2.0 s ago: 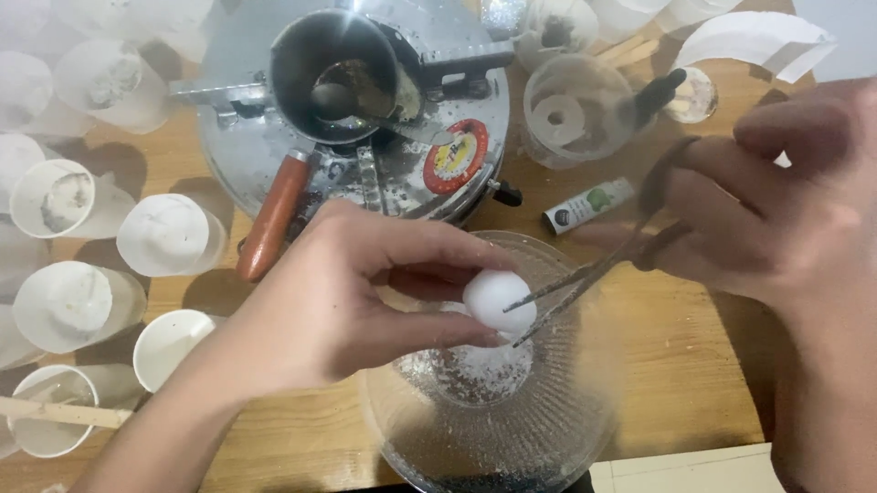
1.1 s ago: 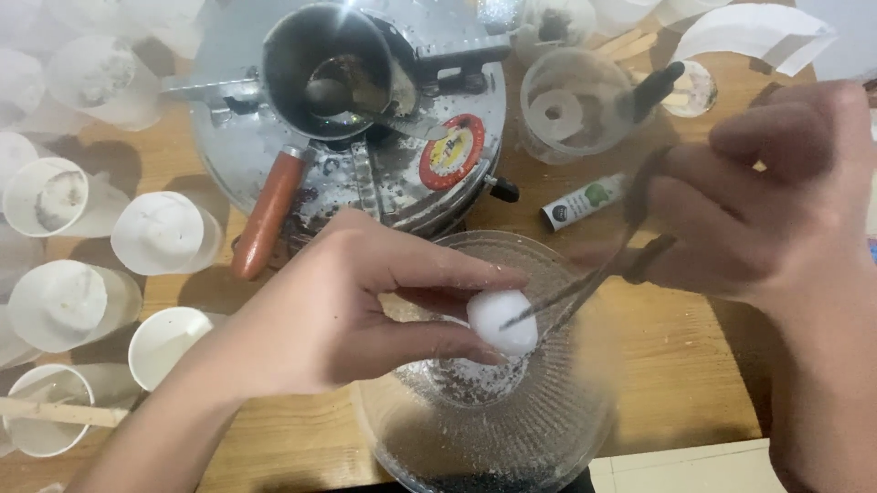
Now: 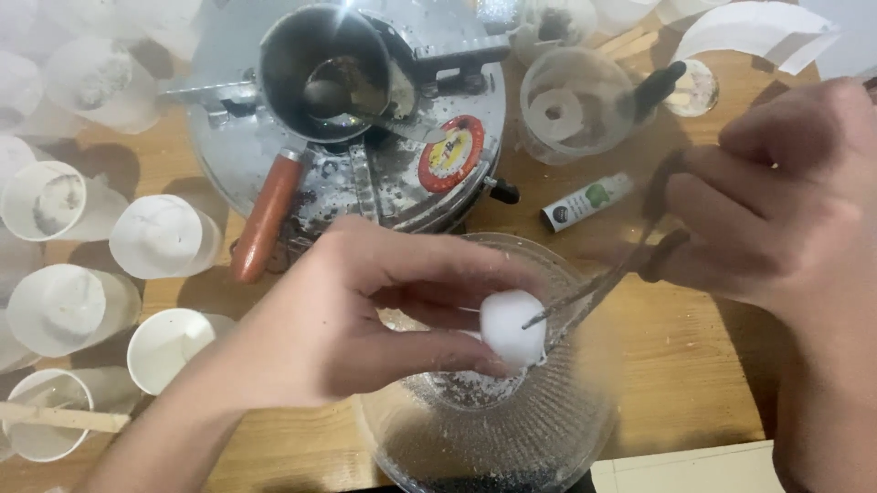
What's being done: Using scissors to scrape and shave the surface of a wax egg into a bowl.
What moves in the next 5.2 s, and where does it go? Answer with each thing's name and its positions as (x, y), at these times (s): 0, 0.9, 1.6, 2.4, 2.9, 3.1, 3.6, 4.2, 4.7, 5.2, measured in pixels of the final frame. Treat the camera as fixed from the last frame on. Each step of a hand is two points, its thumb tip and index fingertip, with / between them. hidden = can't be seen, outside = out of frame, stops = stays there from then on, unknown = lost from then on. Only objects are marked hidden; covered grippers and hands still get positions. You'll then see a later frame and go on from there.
white wax egg: (513, 327) (495, 301) (498, 306) (476, 298) (488, 312) (486, 307) (480, 306) (484, 309) stops
metal scissors: (614, 275) (627, 276) (612, 282) (603, 271) (611, 280) (616, 274) (614, 273) (603, 276) (601, 278) (593, 284)
left hand: (506, 367)/(542, 298) (509, 344)/(524, 274) (507, 348)/(524, 278) (485, 324)/(497, 264) (492, 337)/(511, 281) (491, 329)/(509, 281) (495, 324)/(502, 283) (489, 325)/(497, 290) (486, 324)/(506, 282) (487, 333)/(503, 286)
right hand: (572, 220)/(732, 235) (608, 220)/(713, 223) (591, 248)/(699, 245) (588, 236)/(701, 234) (589, 242)/(733, 258) (619, 235)/(722, 243) (605, 243)/(739, 252) (588, 233)/(701, 237) (588, 235)/(700, 239) (585, 222)/(690, 248)

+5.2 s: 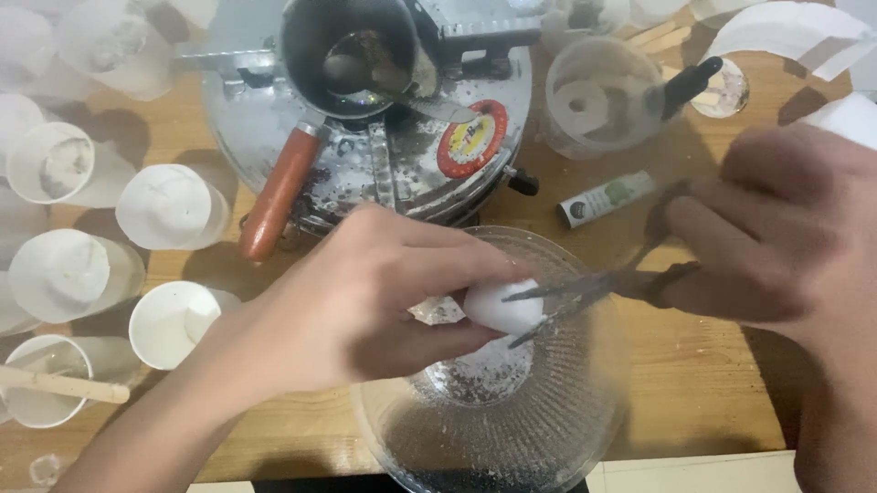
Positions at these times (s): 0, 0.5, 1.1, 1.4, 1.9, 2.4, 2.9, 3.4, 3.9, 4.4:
white wax egg: (504, 304) (503, 303) (500, 294) (500, 298) (478, 361) (522, 286) (556, 278) (536, 291) (531, 302) (539, 312)
metal scissors: (611, 282) (602, 284) (604, 277) (611, 275) (600, 327) (628, 262) (681, 250) (671, 270) (659, 279) (654, 289)
left hand: (503, 325)/(524, 277) (497, 319)/(526, 274) (499, 324)/(519, 274) (506, 320)/(520, 302) (471, 390)/(472, 337) (529, 300)/(527, 256) (564, 311)/(578, 253) (536, 318)/(548, 257) (530, 331)/(545, 265) (536, 340)/(551, 282)
right hand: (607, 217)/(716, 251) (582, 247)/(702, 252) (600, 217)/(720, 255) (656, 190)/(711, 250) (619, 282)/(712, 299) (664, 211)/(743, 234) (756, 183)/(825, 234) (694, 233)/(777, 242) (646, 242)/(790, 269) (630, 265)/(784, 268)

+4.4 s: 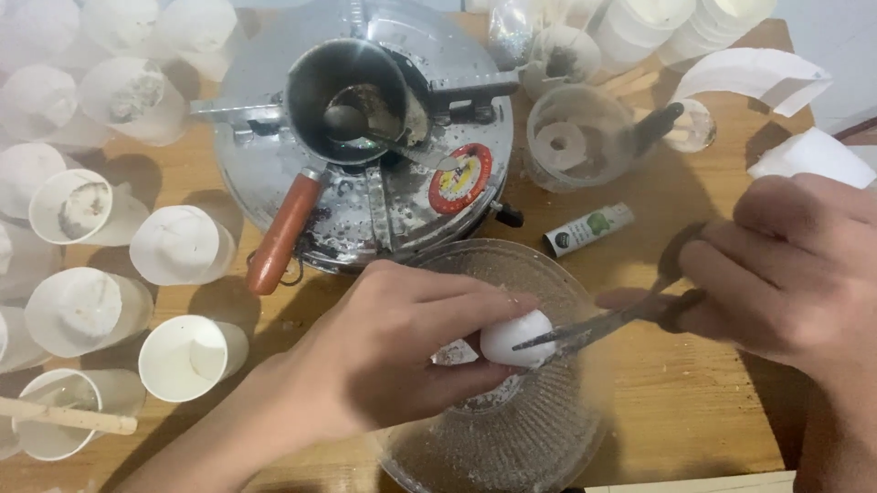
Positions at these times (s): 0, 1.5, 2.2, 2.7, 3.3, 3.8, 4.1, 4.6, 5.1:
white wax egg: (518, 338) (496, 327) (515, 344) (504, 340) (497, 325) (481, 301) (478, 309) (477, 338) (473, 348)
metal scissors: (628, 314) (641, 310) (626, 319) (617, 312) (617, 309) (661, 302) (646, 362) (641, 401) (625, 406)
left hand: (516, 365)/(527, 310) (517, 386)/(495, 312) (526, 413)/(533, 365) (522, 405)/(526, 379) (521, 388)/(523, 358) (510, 342)/(518, 281) (498, 355)/(512, 279) (494, 366)/(471, 333) (510, 362)/(445, 339)
right hand: (605, 292)/(741, 293) (675, 262)/(747, 285) (608, 295)/(716, 288) (699, 247)/(733, 295) (682, 242)/(739, 301) (707, 202)/(778, 274) (686, 294)/(752, 323) (723, 356)/(782, 418) (716, 417)/(754, 477)

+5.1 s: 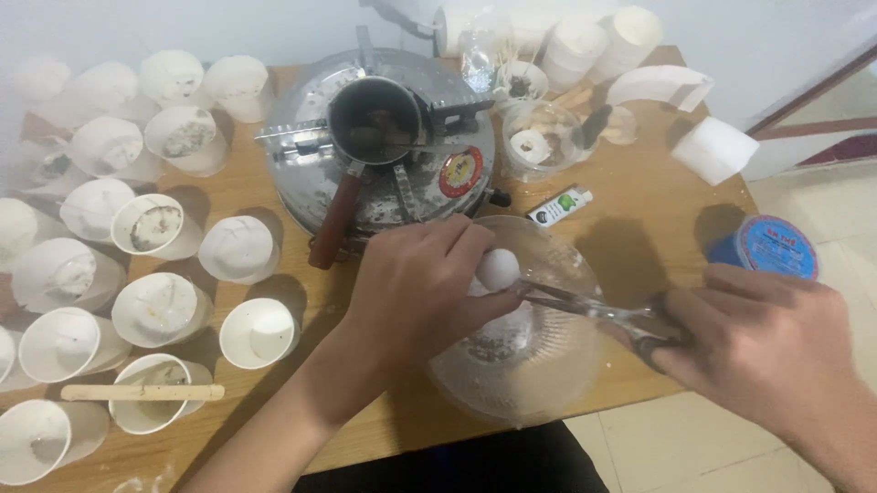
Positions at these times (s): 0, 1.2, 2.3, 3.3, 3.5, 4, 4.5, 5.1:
white wax egg: (497, 270) (537, 221) (516, 154) (499, 193) (507, 210) (484, 192) (472, 191) (462, 175)
metal scissors: (610, 314) (626, 288) (613, 237) (583, 248) (593, 203) (566, 213) (560, 209) (558, 210)
left hand: (525, 278)/(477, 264) (548, 237)/(547, 199) (527, 181)/(523, 134) (514, 219)/(513, 176) (523, 239)/(520, 190) (506, 211)/(498, 172) (494, 215)/(465, 161) (487, 200)/(451, 113)
right hand: (672, 304)/(703, 336) (676, 270)/(700, 288) (647, 234)/(681, 238) (626, 234)/(633, 227) (635, 189)/(646, 177) (603, 166)/(594, 208) (542, 177)/(607, 198) (579, 154)/(614, 194)

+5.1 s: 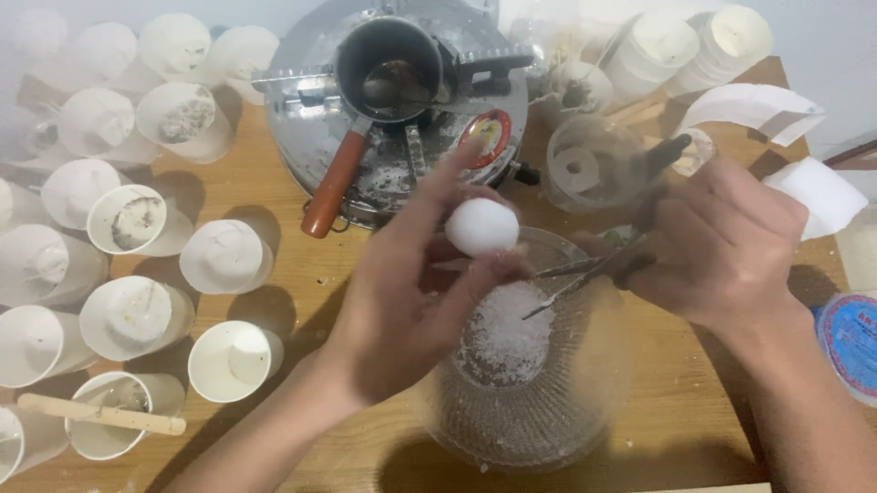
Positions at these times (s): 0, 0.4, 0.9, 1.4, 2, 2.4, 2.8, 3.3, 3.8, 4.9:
white wax egg: (482, 227) (494, 228) (512, 273) (518, 278) (514, 269) (512, 267) (510, 267) (513, 268) (511, 267) (507, 261)
left hand: (511, 265)/(479, 143) (516, 271)/(507, 201) (528, 303)/(528, 243) (540, 299)/(522, 251) (531, 287)/(515, 242) (513, 276)/(514, 236) (520, 276)/(513, 237) (525, 280)/(518, 234) (530, 281)/(515, 235) (522, 277)/(506, 229)
right hand: (641, 201)/(678, 259) (585, 214)/(679, 264) (668, 238)/(662, 252) (701, 227)/(712, 279) (678, 185)/(737, 275) (673, 201)/(724, 276) (721, 261)/(750, 269) (648, 220)/(700, 264) (650, 217)/(703, 269) (607, 233)/(691, 275)

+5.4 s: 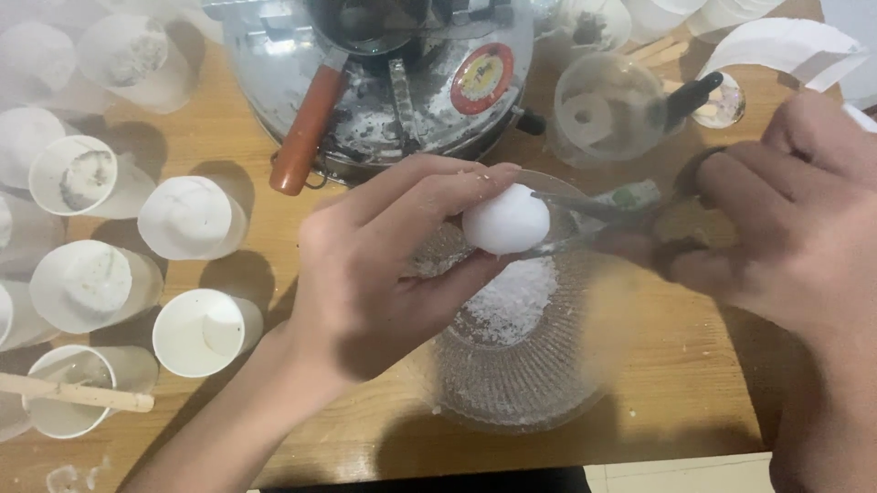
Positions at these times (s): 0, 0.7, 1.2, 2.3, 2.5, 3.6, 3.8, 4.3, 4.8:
white wax egg: (506, 219) (507, 229) (509, 232) (514, 236) (511, 232) (517, 234) (517, 232) (522, 245) (514, 234)
metal scissors: (623, 222) (615, 229) (619, 233) (604, 236) (612, 237) (611, 230) (618, 228) (612, 245) (608, 233)
left hand: (522, 236)/(507, 178) (532, 249)/(511, 191) (530, 252)/(515, 190) (536, 257)/(519, 193) (519, 251)/(515, 188) (534, 254)/(523, 191) (521, 252)/(519, 188) (526, 262)/(528, 200) (525, 252)/(514, 197)
right hand: (588, 218)/(712, 236) (690, 150)/(754, 256) (661, 172)/(733, 246) (596, 212)/(719, 243) (721, 185)/(757, 254) (689, 173)/(729, 232) (607, 218)/(676, 242) (612, 223)/(684, 244) (700, 192)/(748, 244)

